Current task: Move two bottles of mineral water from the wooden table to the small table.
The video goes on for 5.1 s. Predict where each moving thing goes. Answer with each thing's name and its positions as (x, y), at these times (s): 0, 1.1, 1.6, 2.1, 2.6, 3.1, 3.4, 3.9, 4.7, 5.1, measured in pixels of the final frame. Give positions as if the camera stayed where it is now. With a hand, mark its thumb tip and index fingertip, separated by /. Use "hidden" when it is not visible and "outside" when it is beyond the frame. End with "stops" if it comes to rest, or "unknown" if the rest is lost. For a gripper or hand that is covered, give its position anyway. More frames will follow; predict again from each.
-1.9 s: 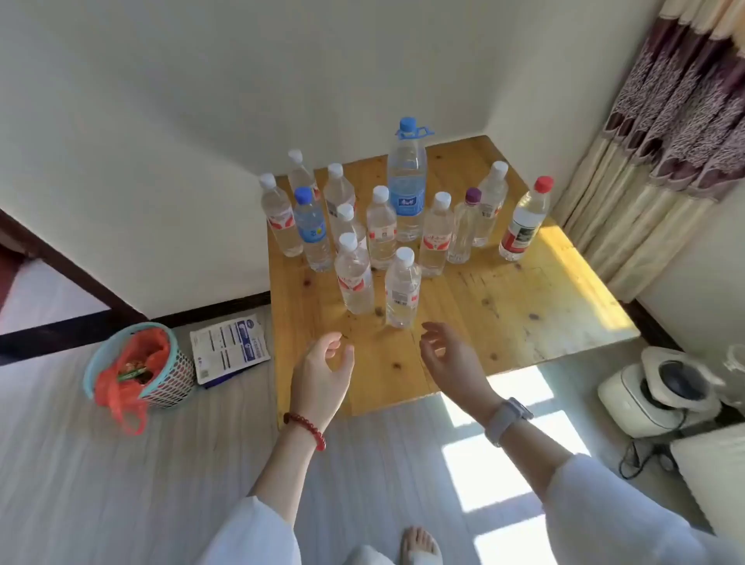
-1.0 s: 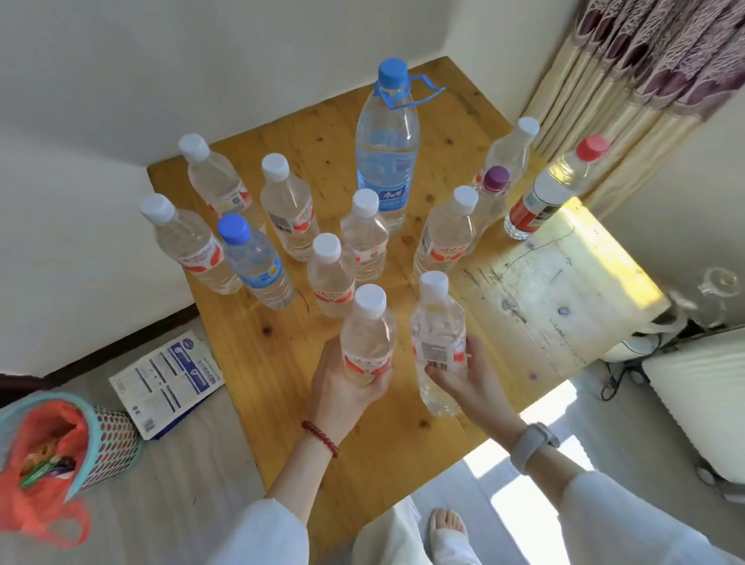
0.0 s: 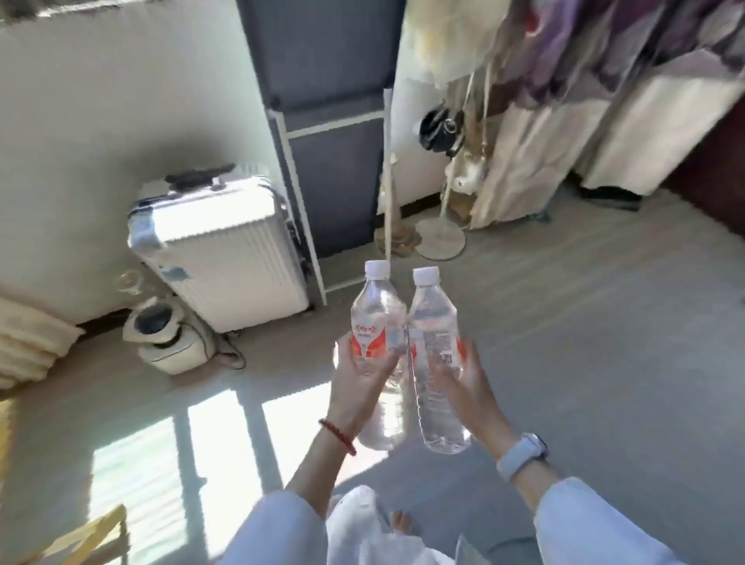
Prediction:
white-capped water bottle with red label: (380, 353) outside outside outside outside outside outside outside outside outside
white-capped water bottle with red label: (438, 359) outside outside outside outside outside outside outside outside outside
left hand: (401, 355)/(368, 335) outside outside outside outside outside outside outside outside outside
right hand: (419, 355)/(430, 332) outside outside outside outside outside outside outside outside outside

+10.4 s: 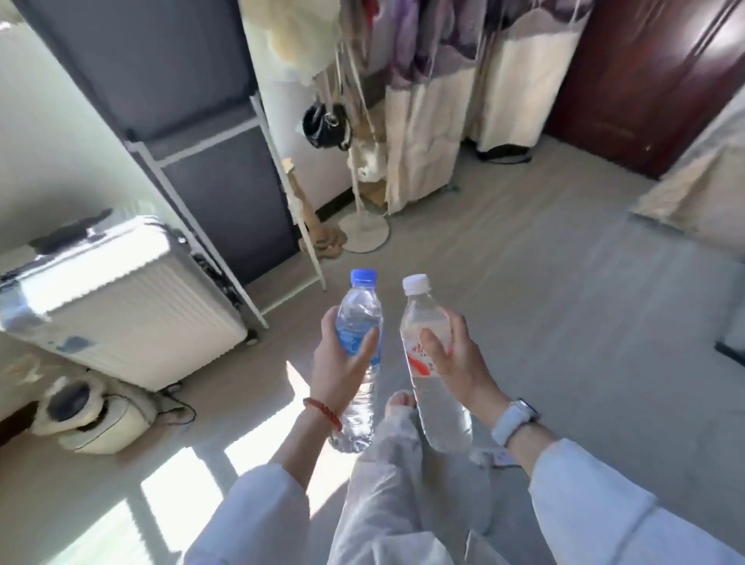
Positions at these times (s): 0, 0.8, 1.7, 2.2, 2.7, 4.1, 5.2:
small blue-capped water bottle: (356, 355) (635, 121) outside outside outside outside outside
white-capped water bottle with red label: (433, 361) (695, 143) outside outside outside outside outside
left hand: (376, 327)/(348, 303) (655, 117)/(642, 106) outside outside outside outside (743, 31)/(728, 29)
right hand: (423, 324)/(435, 303) (703, 126)/(717, 131) outside outside outside outside outside

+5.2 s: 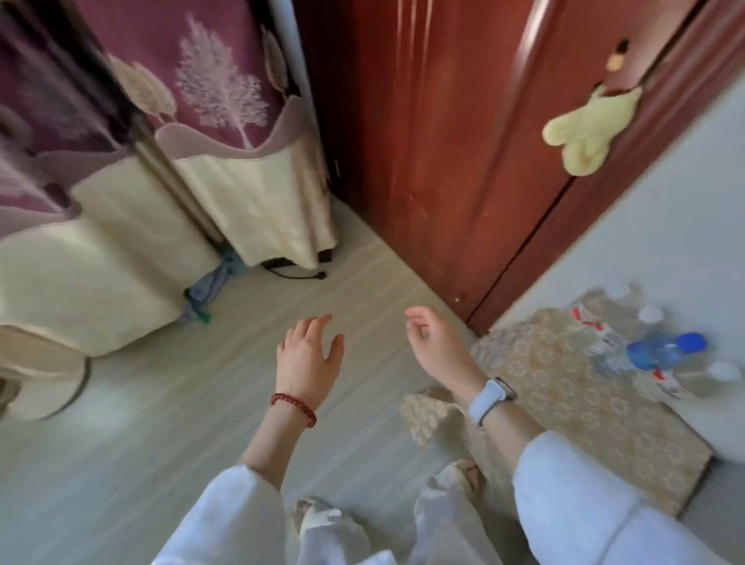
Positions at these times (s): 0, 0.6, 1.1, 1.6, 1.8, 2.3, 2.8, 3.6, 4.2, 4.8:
left hand: (338, 334)/(329, 313) outside outside unknown
right hand: (409, 323)/(406, 314) outside outside unknown

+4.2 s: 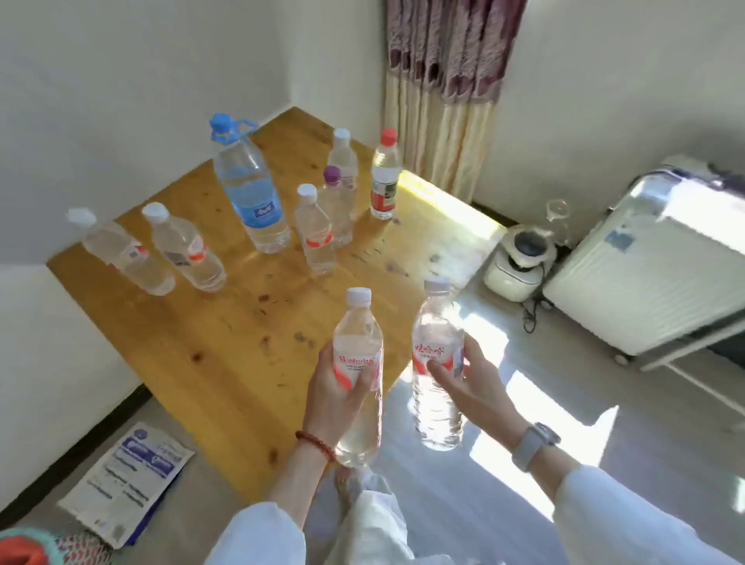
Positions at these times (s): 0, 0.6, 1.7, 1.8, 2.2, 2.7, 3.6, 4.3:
white-capped water bottle with red label: (357, 375) outside hidden hidden hidden hidden hidden hidden
white-capped water bottle with red label: (438, 363) outside hidden hidden hidden hidden hidden hidden
left hand: (372, 366)/(352, 344) outside unknown
right hand: (425, 364)/(434, 336) outside unknown

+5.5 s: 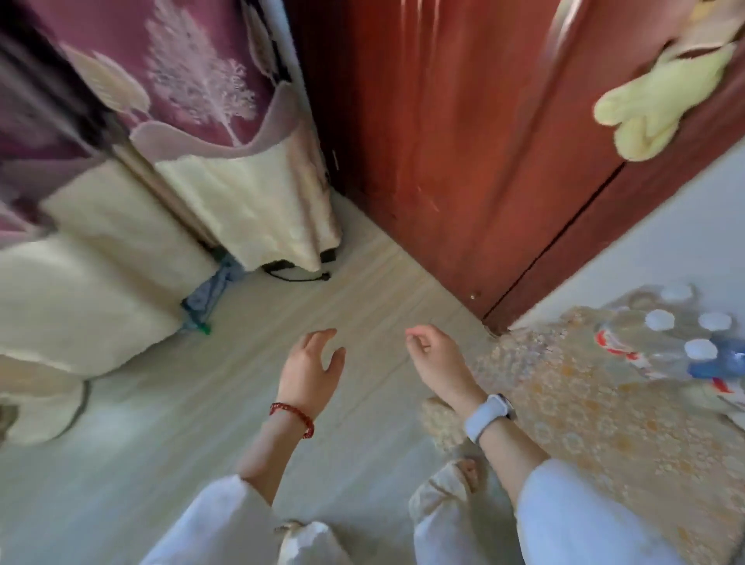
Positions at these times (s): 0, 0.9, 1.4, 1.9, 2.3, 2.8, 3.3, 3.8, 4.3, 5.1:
right hand: (414, 336)/(410, 333) outside unknown

